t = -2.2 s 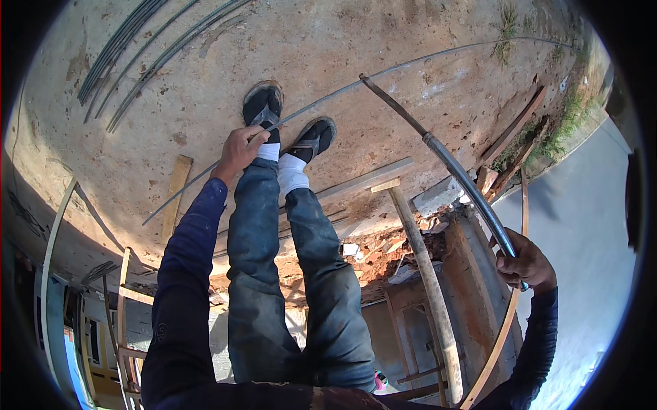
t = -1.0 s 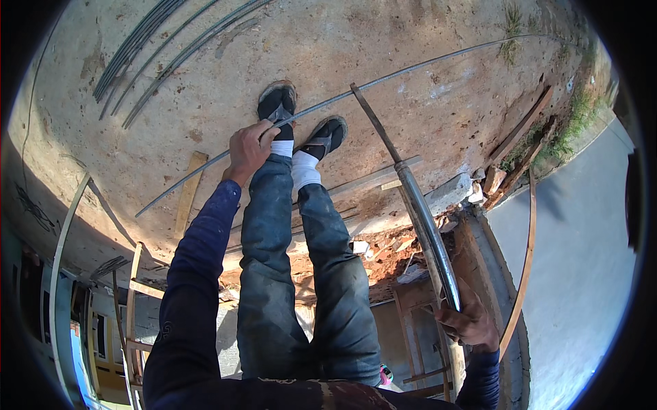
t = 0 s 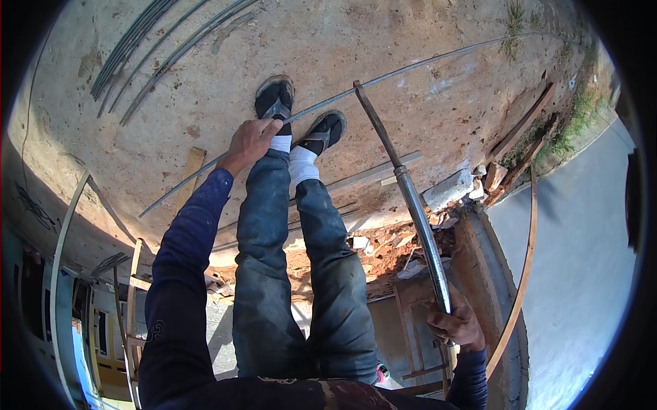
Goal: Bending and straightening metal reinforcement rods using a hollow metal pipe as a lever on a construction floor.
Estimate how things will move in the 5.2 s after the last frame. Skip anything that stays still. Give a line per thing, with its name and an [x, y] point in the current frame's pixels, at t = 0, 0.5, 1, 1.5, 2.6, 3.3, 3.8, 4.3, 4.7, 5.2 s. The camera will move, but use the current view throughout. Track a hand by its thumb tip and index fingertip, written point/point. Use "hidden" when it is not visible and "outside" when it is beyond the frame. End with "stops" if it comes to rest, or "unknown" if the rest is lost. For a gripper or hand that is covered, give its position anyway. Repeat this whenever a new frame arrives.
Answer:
metal pipe lever with rebar bending key: [404, 181] [394, 179] [400, 176] [410, 169] [388, 179] [382, 159] [419, 189] [432, 184] [450, 212] [446, 164]
long, slightly wavy steel rod: [402, 70] [400, 66] [407, 62] [408, 49] [395, 56] [393, 36] [430, 41] [426, 33] [472, 4] [472, 4]
left hand: [280, 120]/[273, 127] [277, 116]/[267, 124] [286, 111]/[272, 121] [274, 100]/[261, 113] [268, 112]/[256, 126] [254, 104]/[244, 111] [264, 105]/[252, 111] [250, 103]/[236, 114] [210, 163]/[203, 148] [226, 232]/[229, 232]
right hand: [427, 321]/[433, 302] [410, 333]/[412, 304] [416, 325]/[418, 300] [426, 286]/[427, 274] [396, 311]/[409, 302] [412, 266]/[425, 256] [439, 311]/[425, 310] [439, 284]/[451, 271] [425, 266]/[428, 267] [428, 199]/[432, 201]

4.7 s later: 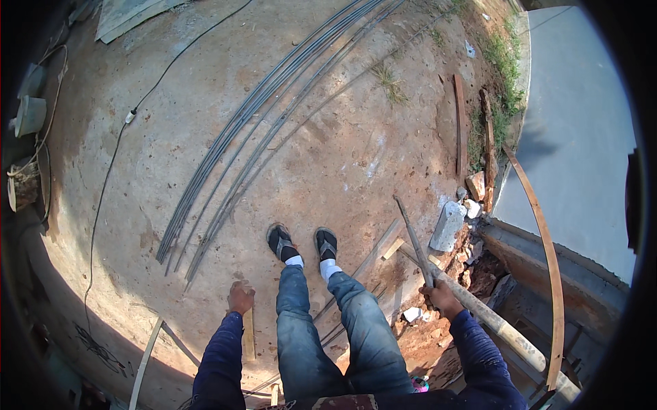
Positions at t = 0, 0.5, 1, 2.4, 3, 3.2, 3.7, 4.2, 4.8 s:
metal pipe lever with rebar bending key: [416, 244] [416, 214] [393, 177] stops
long, slightly wavy steel rod: [306, 121] [306, 121] [306, 121] [306, 121] [306, 121] [306, 121] [306, 121] [306, 121] [403, 31]
left hand: [253, 289]/[246, 282] [275, 325]/[277, 325] [301, 308]/[302, 308] [470, 55]/[461, 54] outside outside outside outside [423, 7]/[434, 14]
right hand: [421, 290]/[426, 289] [413, 246]/[419, 246] [417, 302]/[418, 299] outside outside outside outside outside [401, 37]/[393, 41]

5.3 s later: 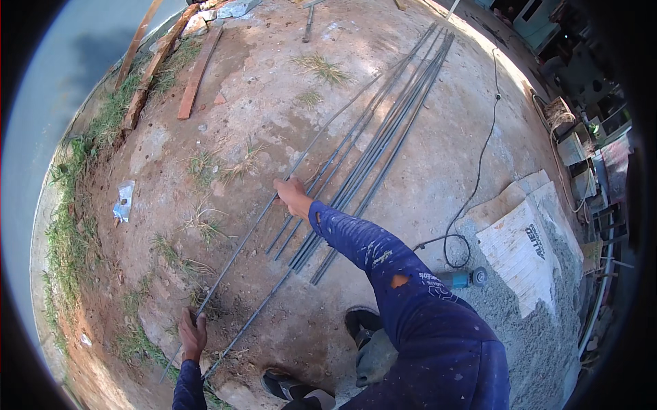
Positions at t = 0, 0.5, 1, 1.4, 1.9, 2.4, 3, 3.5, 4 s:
long, slightly wavy steel rod: [307, 152] [294, 151] [252, 191] [300, 155] stops
long steel rod: [343, 187] [343, 187] [343, 187] [326, 217] [338, 197] [355, 209] [331, 209] [343, 208] [348, 216]
left hand: [200, 318]/[195, 315] [186, 341]/[185, 340] [202, 335]/[193, 324] [241, 336]/[237, 327] [250, 354]/[249, 353] [248, 376]/[242, 368] [234, 369]/[229, 372] [247, 369]/[244, 371] [263, 376]/[259, 382]
right hand: [273, 184]/[280, 184] [249, 204]/[258, 201] [284, 204]/[288, 205] [322, 245]/[326, 241] [346, 193]/[344, 197] [351, 230]/[349, 235] [329, 226]/[324, 232] [326, 247]/[322, 255] [329, 264]/[326, 269]

